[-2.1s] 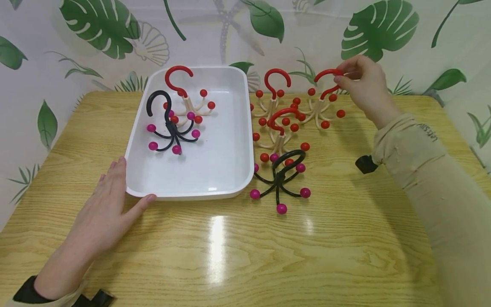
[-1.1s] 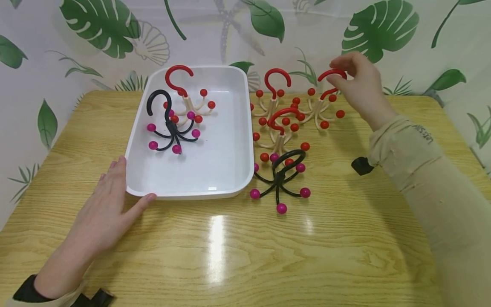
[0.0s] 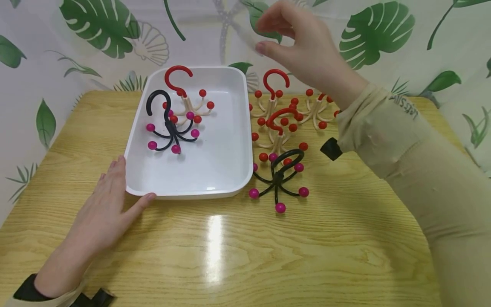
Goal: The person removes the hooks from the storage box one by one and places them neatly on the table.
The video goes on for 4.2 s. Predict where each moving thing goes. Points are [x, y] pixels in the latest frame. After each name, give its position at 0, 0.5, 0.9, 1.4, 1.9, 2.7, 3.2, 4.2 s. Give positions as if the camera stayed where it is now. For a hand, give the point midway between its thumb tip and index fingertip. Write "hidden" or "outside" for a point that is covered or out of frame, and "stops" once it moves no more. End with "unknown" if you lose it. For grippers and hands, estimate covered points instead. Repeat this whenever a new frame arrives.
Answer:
black multi-prong hook with magenta balls: [171, 127] [171, 127] [171, 127] [171, 127] [171, 127] [171, 130] [175, 130] [186, 104]
right hand: [265, 46] [212, 25] [166, 37] [155, 74] [158, 97] [169, 111] [170, 114] [184, 64]

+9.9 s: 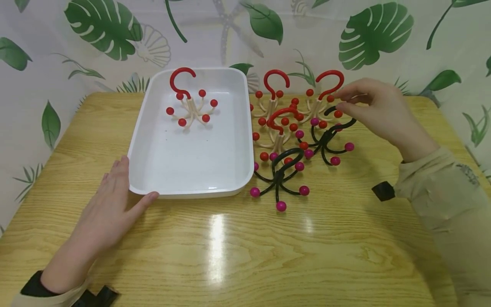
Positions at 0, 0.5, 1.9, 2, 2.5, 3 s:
right hand: [335, 106] [299, 72] [197, 60] [197, 66] [193, 78] [197, 85]

